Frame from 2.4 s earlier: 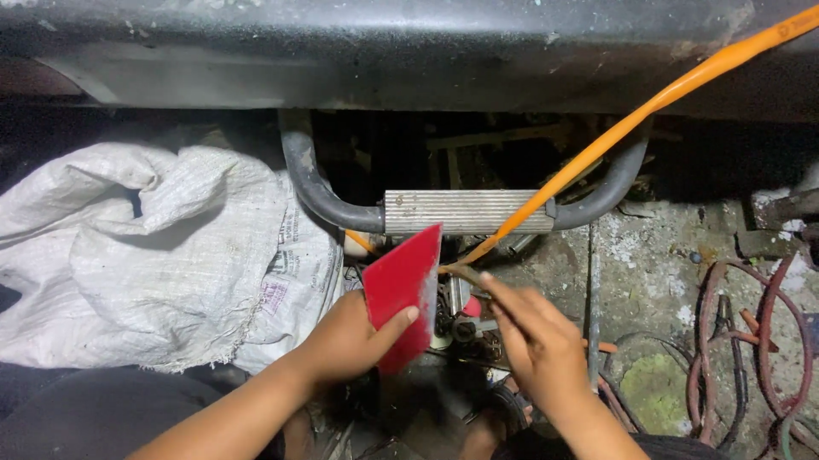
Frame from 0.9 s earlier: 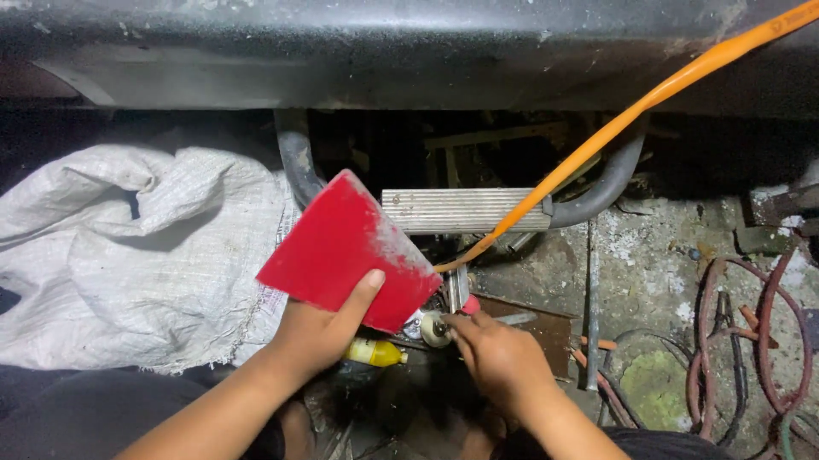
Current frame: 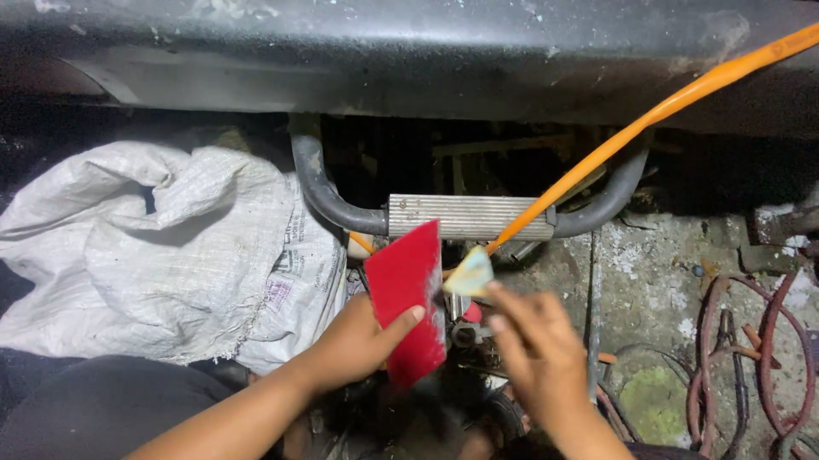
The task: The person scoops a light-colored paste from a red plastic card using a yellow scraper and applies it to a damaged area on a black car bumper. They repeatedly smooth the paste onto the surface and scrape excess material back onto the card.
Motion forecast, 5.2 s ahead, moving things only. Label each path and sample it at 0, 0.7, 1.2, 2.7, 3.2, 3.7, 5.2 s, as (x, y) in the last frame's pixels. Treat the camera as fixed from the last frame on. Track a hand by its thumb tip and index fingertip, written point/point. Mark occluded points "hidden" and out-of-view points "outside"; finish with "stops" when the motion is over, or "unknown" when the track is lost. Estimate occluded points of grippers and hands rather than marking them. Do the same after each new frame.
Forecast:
red plastic card: (407, 300) (436, 322) (415, 313) (416, 327) (412, 337) (429, 311) (391, 285)
yellow scraper: (473, 277) (458, 281) (484, 282) (530, 289) (495, 303) (516, 298) (455, 293)
left hand: (419, 310)/(414, 318) (390, 337)/(434, 283) (425, 320)/(414, 336) (388, 315)/(424, 300) (403, 327)/(431, 324) (369, 272)/(376, 244) (408, 312)/(422, 300)
right hand: (496, 327)/(491, 290) (484, 317)/(468, 299) (506, 324)/(499, 287) (558, 323)/(537, 303) (464, 321)/(482, 332) (469, 340)/(481, 329) (474, 324)/(474, 294)

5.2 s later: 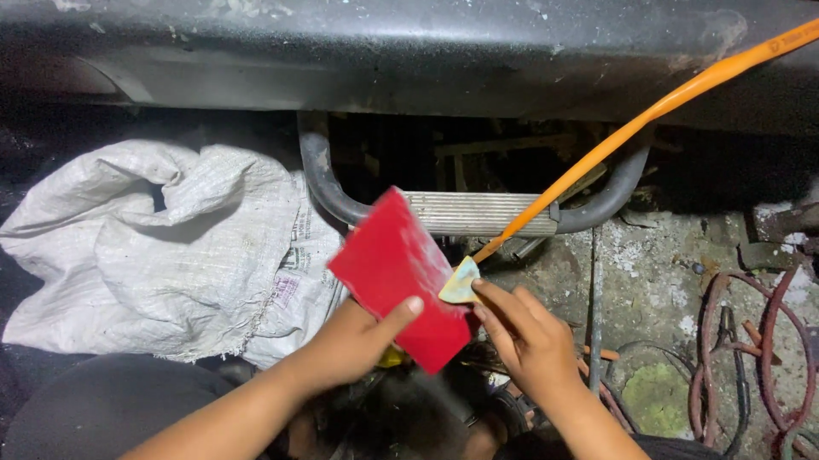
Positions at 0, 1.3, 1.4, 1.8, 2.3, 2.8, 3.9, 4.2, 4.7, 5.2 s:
red plastic card: (399, 277) (447, 336) (438, 315) (423, 297) (371, 253) (429, 302) (419, 325) (429, 308) (413, 291) (412, 272)
yellow scraper: (462, 285) (478, 293) (481, 304) (502, 278) (465, 297) (472, 292) (475, 291) (472, 295) (472, 281) (463, 294)
left hand: (416, 302)/(429, 292) (412, 343)/(450, 298) (402, 335)/(437, 282) (419, 326)/(410, 324) (400, 286)/(403, 290) (383, 322)/(427, 274) (420, 332)/(440, 278) (401, 339)/(432, 274) (424, 316)/(417, 322) (410, 304)/(423, 278)
right hand: (480, 315)/(480, 286) (485, 321)/(473, 295) (490, 328)/(477, 303) (519, 316)/(517, 276) (487, 322)/(475, 294) (491, 315)/(477, 294) (487, 312)/(477, 288) (496, 320)/(481, 299) (490, 321)/(486, 283) (488, 313)/(475, 296)

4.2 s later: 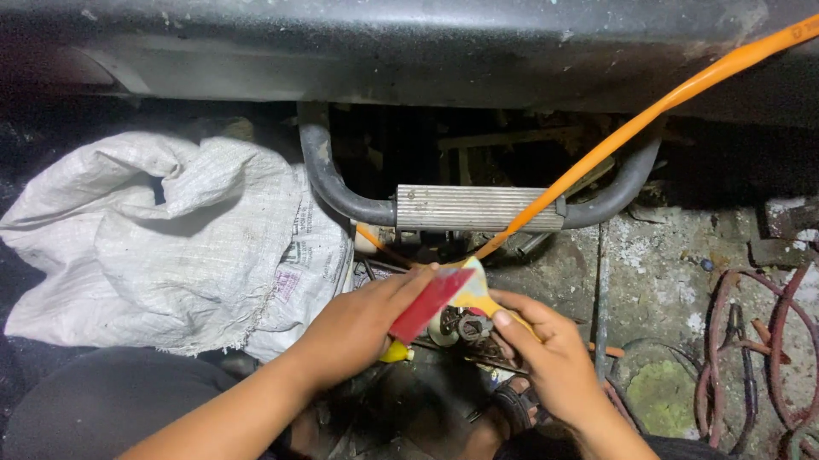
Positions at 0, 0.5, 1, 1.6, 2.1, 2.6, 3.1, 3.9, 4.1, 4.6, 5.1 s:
red plastic card: (430, 303) (415, 286) (413, 266) (429, 293) (383, 258) (390, 278) (432, 286) (407, 286) (397, 274) (440, 303) (429, 309)
yellow scraper: (475, 290) (474, 275) (466, 289) (517, 275) (456, 278) (458, 286) (482, 275) (494, 259) (447, 275) (469, 261) outside
left hand: (402, 334)/(434, 269) (425, 311)/(418, 317) (411, 298)/(424, 272) (411, 323)/(433, 275) (408, 279)/(419, 278) (406, 296)/(410, 268) (413, 322)/(433, 271) (418, 298)/(421, 323) (406, 287)/(419, 302) (401, 305)/(439, 259) (382, 331)/(416, 296)
right hand: (499, 316)/(484, 295) (493, 317)/(489, 278) (491, 308)/(478, 291) (538, 306)/(528, 286) (481, 318)/(471, 280) (480, 308)/(469, 289) (510, 306)/(501, 284) (504, 312)/(506, 268) (475, 318)/(463, 277) (502, 287)/(481, 276) (542, 54)/outside

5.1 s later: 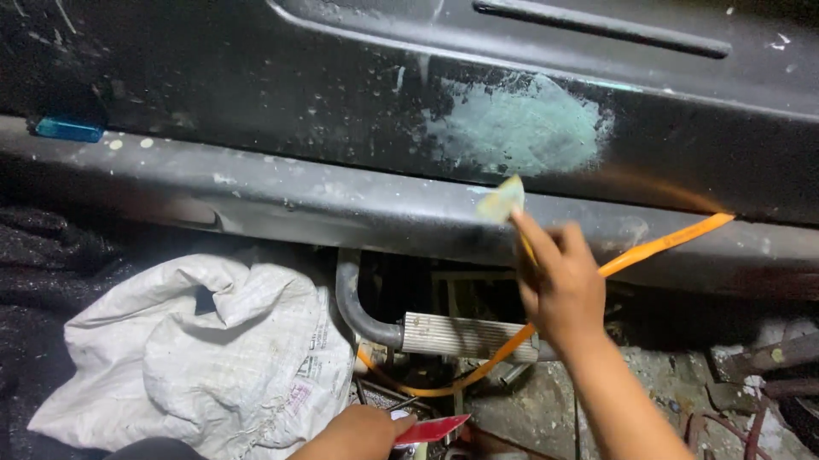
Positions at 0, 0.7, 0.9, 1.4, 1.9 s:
red plastic card: (430, 429) (410, 334) (403, 323) (418, 341) (411, 328)
yellow scraper: (508, 207) (596, 204) (511, 145) (595, 264) (478, 339)
left hand: (388, 450)/(417, 417) (422, 351)/(420, 352) (415, 344)/(414, 342) (428, 337)/(423, 298) (410, 320)/(403, 321)
right hand: (520, 248)/(519, 212) (594, 275)/(592, 210) (540, 203)/(520, 154) (592, 309)/(597, 276) (486, 366)/(486, 347)

